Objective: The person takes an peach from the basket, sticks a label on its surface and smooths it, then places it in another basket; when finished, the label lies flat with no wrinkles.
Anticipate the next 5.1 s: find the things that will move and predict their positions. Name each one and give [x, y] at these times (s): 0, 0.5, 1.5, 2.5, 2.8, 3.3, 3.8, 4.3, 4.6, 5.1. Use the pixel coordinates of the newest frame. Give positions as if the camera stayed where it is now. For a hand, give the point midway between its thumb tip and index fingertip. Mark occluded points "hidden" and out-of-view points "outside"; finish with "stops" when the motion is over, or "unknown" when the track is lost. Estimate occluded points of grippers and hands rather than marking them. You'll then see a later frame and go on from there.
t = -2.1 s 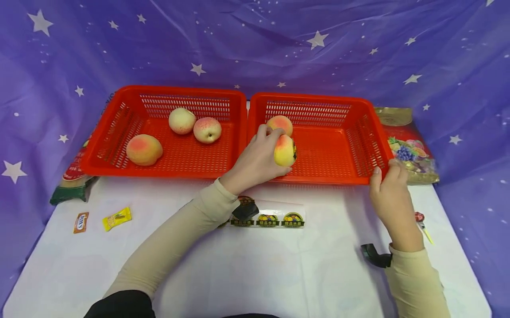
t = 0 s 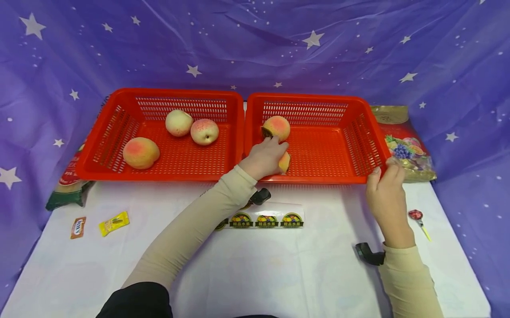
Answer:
yellow peach with a label: [280, 162] [269, 162] stops
pink speckled peach: [204, 132] [204, 132] [204, 132] [200, 138] [199, 132] [204, 151] [244, 244] [243, 251] [244, 247] [244, 247]
left hand: [288, 161] [255, 163] [173, 188] stops
right hand: [391, 167] [391, 168] [226, 131] [194, 141] [195, 133] [198, 152] [239, 250] [242, 256] [243, 252] [243, 257]

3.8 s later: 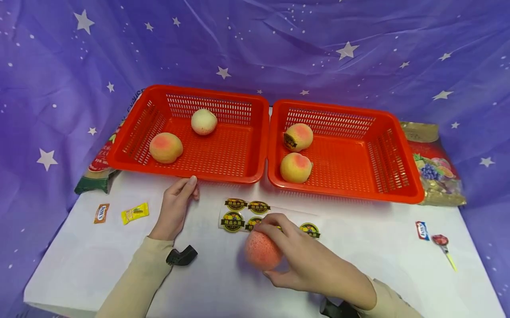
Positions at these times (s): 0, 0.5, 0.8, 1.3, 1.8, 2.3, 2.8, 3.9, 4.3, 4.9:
pink speckled peach: [264, 250] [260, 257] [260, 253] [261, 253] [263, 252] [263, 252] [263, 252] [265, 253] [268, 250] [270, 234]
white sticker sheet: [269, 214] [269, 214] [269, 214] [269, 214] [269, 214] [264, 218] [267, 218] [232, 209] stops
black and gold fruit label: [258, 207] [258, 207] [258, 207] [258, 207] [258, 207] [259, 205] [268, 204] [280, 202] [287, 194] [288, 202]
left hand: [194, 185] [195, 185] [195, 185] [195, 183] [215, 208] [228, 212] [226, 213] [274, 273] [275, 256] [269, 224]
right hand: [259, 255] [259, 262] [260, 258] [260, 263] [271, 219] [261, 211] [274, 206] [287, 206] [298, 201] [303, 213]

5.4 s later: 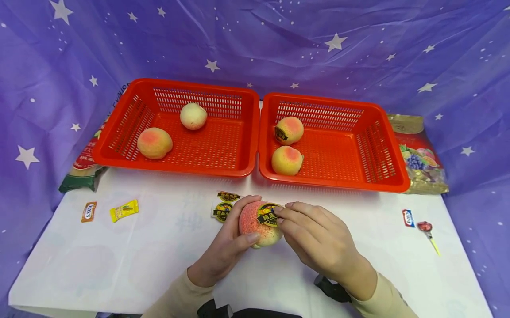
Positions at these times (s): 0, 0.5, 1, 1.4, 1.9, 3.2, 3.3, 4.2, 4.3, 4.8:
black and gold fruit label: [269, 216] [270, 217] [268, 212] [270, 211] [265, 208] [273, 233] [272, 232] [276, 232] [275, 233] [267, 228]
left hand: [260, 217] [261, 217] [262, 217] [262, 216] [257, 209] [272, 220] [271, 218] [275, 223] [274, 221] [267, 213]
right hand: [283, 228] [278, 234] [276, 235] [271, 235] [267, 237] [278, 220] [279, 218] [280, 219] [280, 218] [277, 222]

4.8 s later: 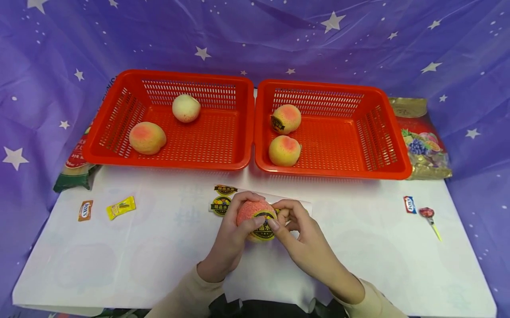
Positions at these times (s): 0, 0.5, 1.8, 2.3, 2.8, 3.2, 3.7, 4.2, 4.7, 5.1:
pink speckled peach: [257, 220] [256, 217] [263, 216] [279, 217] [336, 155] [325, 115] [313, 119] [316, 122] [313, 121] [311, 121]
black and gold fruit label: [263, 225] [259, 220] [273, 219] [296, 218] [355, 161] [340, 111] [326, 114] hidden hidden hidden
left hand: [262, 209] [256, 202] [258, 197] [262, 194] [268, 180] stops
right hand: [272, 219] [267, 221] [270, 224] [282, 217] [342, 156] [329, 112] [317, 117] [319, 122] [316, 121] [330, 106]

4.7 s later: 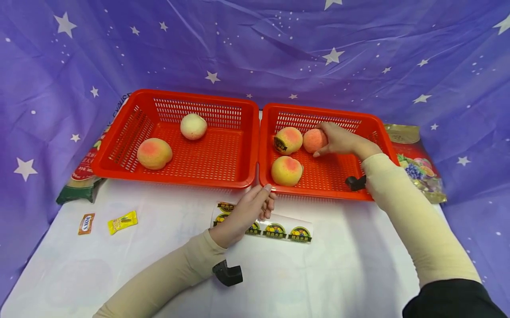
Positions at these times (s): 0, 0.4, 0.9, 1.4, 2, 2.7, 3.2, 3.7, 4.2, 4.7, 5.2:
cream peach with pink blush: [193, 126] [193, 126] [193, 126] [193, 126] [190, 128] [195, 135] [196, 154] [265, 244] [263, 250] [266, 254] [265, 256]
left hand: [276, 194] [273, 195] [213, 194] [207, 190] [206, 190] [206, 189] [206, 191] [208, 189] [206, 204] [209, 223] [212, 230]
right hand: [318, 141] [331, 127] [304, 116] [219, 121] [182, 123] [188, 131] [194, 156] [266, 248] [262, 255] [265, 260] [265, 264]

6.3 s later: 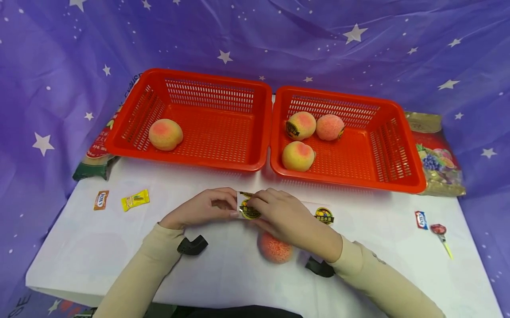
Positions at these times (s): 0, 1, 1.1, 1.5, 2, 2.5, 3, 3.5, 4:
cream peach with pink blush: [276, 245] [276, 245] [276, 245] [276, 245] [276, 245] [279, 245] [280, 236] [270, 223] [267, 221]
white sticker sheet: [279, 203] [268, 207] [267, 206] [269, 209] stops
black and gold fruit label: [250, 208] [264, 193] [268, 192] [273, 190] [284, 187] [287, 187] [298, 183] [279, 209] [274, 213]
left hand: [236, 217] [231, 211] [229, 207] [224, 206] [279, 259] [294, 259] [280, 231] [269, 214] [268, 212]
right hand: [250, 217] [274, 196] [278, 195] [284, 195] [296, 194] [300, 194] [313, 190] [293, 218] [286, 227]

